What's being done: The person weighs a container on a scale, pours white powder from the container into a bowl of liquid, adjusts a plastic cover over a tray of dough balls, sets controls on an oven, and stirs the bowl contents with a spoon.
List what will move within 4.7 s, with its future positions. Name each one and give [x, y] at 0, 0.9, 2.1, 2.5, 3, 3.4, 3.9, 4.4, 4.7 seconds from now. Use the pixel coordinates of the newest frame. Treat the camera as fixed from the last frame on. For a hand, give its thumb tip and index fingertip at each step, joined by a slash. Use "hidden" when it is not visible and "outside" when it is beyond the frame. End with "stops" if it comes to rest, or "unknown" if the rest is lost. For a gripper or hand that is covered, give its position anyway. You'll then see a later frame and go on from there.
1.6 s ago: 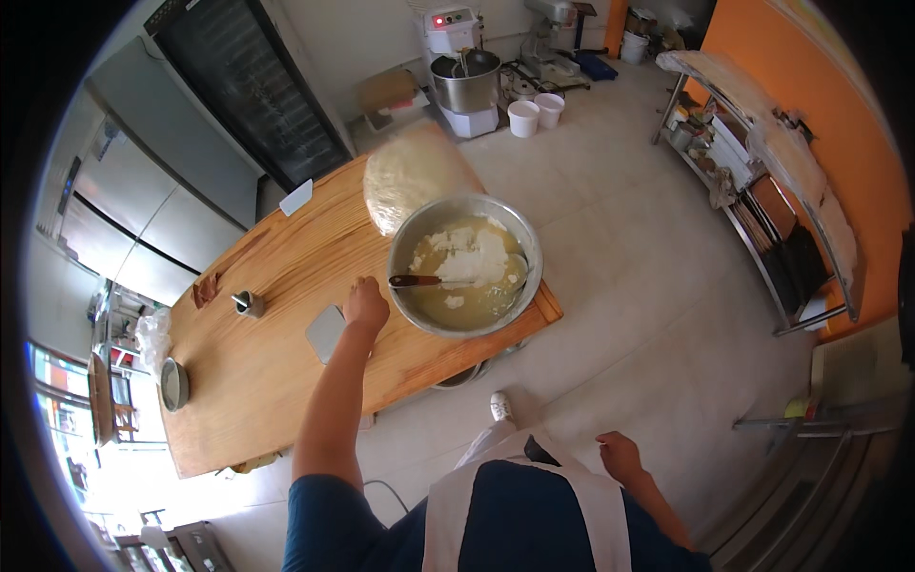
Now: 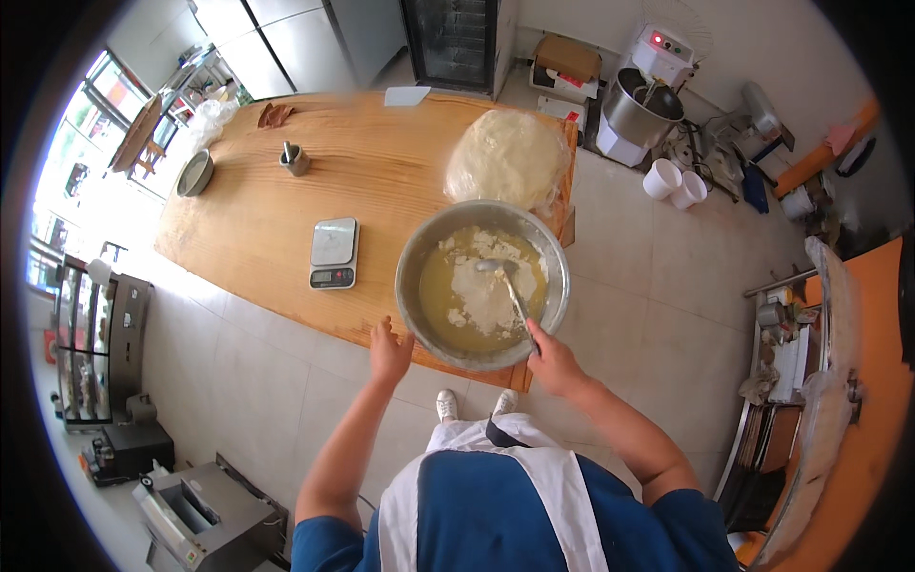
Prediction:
large steel mixing bowl: [482, 285] [480, 284] [489, 287] [487, 286] [466, 302] [469, 303] [465, 304] stops
long metal spoon with dark handle: [518, 303] [510, 341] [548, 287] [489, 314] [509, 297] [493, 330] [539, 296] [514, 345] [496, 366]
left hand: [410, 332]/[391, 316] [421, 304]/[418, 298] [435, 294]/[427, 290] [436, 302]/[427, 292] [417, 312]/[412, 310] [411, 308]/[412, 310] [408, 313]/[404, 310] stops
right hand: [532, 355]/[532, 322] [547, 387]/[535, 357] [556, 317]/[553, 284] [528, 343]/[511, 319] [519, 328]/[511, 299] [537, 350]/[514, 338] [556, 319]/[546, 298] [524, 375]/[526, 347] [532, 412]/[523, 378]

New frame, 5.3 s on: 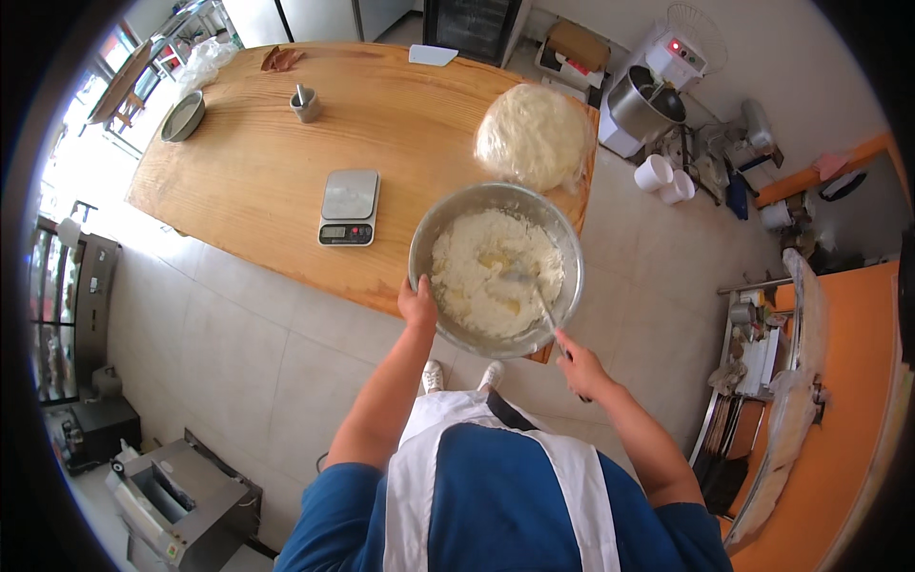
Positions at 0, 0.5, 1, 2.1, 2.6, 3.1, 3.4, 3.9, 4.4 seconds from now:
long metal spoon with dark handle: [548, 319] [509, 283] [539, 271] [525, 302] [527, 307] [574, 290] [554, 339] [521, 351] [545, 314]
right hand: [563, 361]/[559, 333] [526, 317]/[517, 285] [546, 296]/[543, 270] [548, 334]/[537, 311] [559, 351]/[545, 323] [586, 318]/[578, 295] [559, 358]/[556, 339] [540, 383]/[531, 353] [555, 354]/[552, 325]

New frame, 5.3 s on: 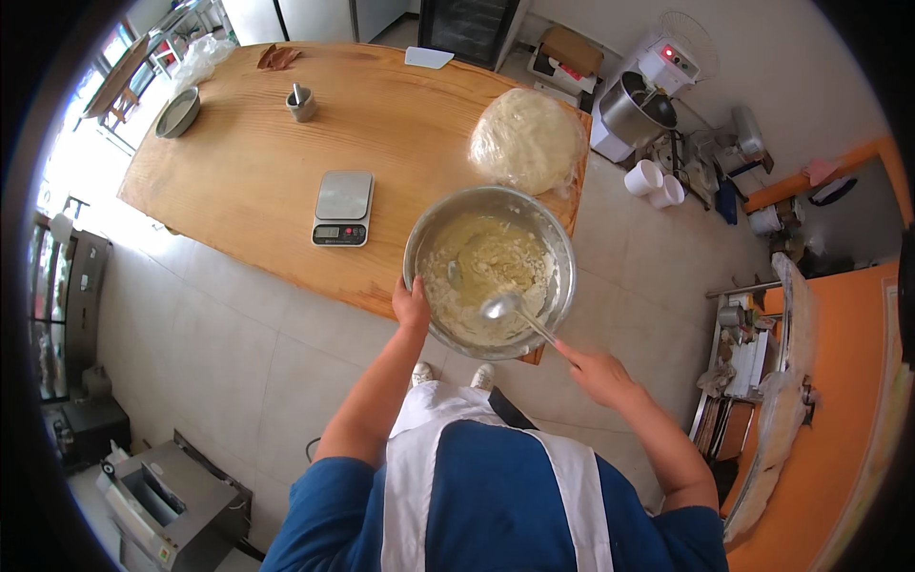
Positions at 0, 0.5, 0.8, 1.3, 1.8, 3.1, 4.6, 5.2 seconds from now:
long metal spoon with dark handle: [540, 329] [514, 285] [516, 268] [546, 299] [545, 241] [545, 332] [561, 327] [532, 243]
right hand: [578, 371]/[560, 345] [528, 325]/[528, 293] [517, 299]/[517, 272] [593, 316]/[562, 308] [572, 261]/[557, 248] [556, 371]/[552, 343] [571, 364]/[567, 338] [562, 267]/[544, 247]

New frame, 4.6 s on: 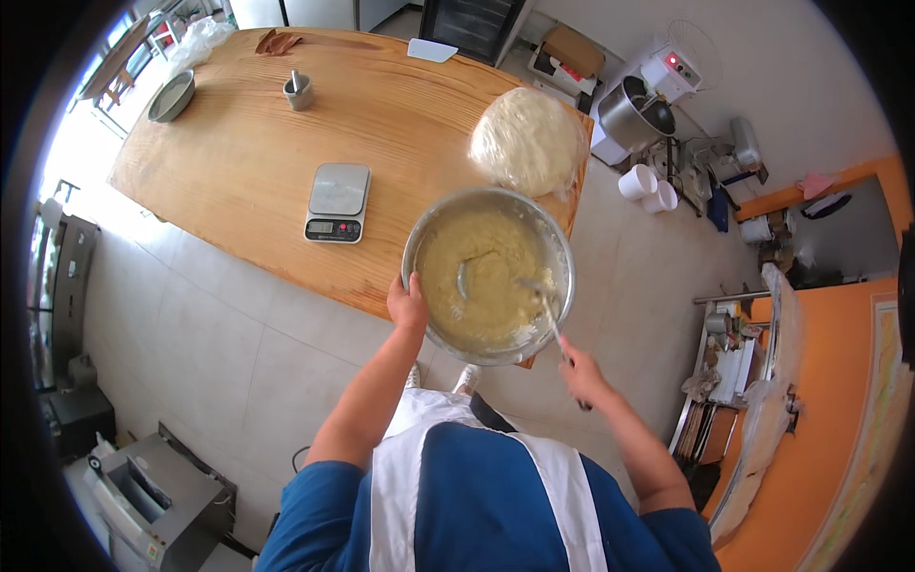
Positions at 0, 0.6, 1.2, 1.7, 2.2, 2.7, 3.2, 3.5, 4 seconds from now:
long metal spoon with dark handle: [555, 330] [528, 245] [520, 340] [513, 335] [493, 286] [495, 313] [502, 303] [531, 331] [536, 353]
right hand: [564, 367]/[559, 341] [558, 270]/[540, 250] [529, 366]/[523, 340] [530, 377]/[524, 343] [512, 325]/[505, 297] [525, 344]/[513, 318] [529, 341]/[518, 316] [544, 374]/[540, 347] [566, 389]/[549, 362]

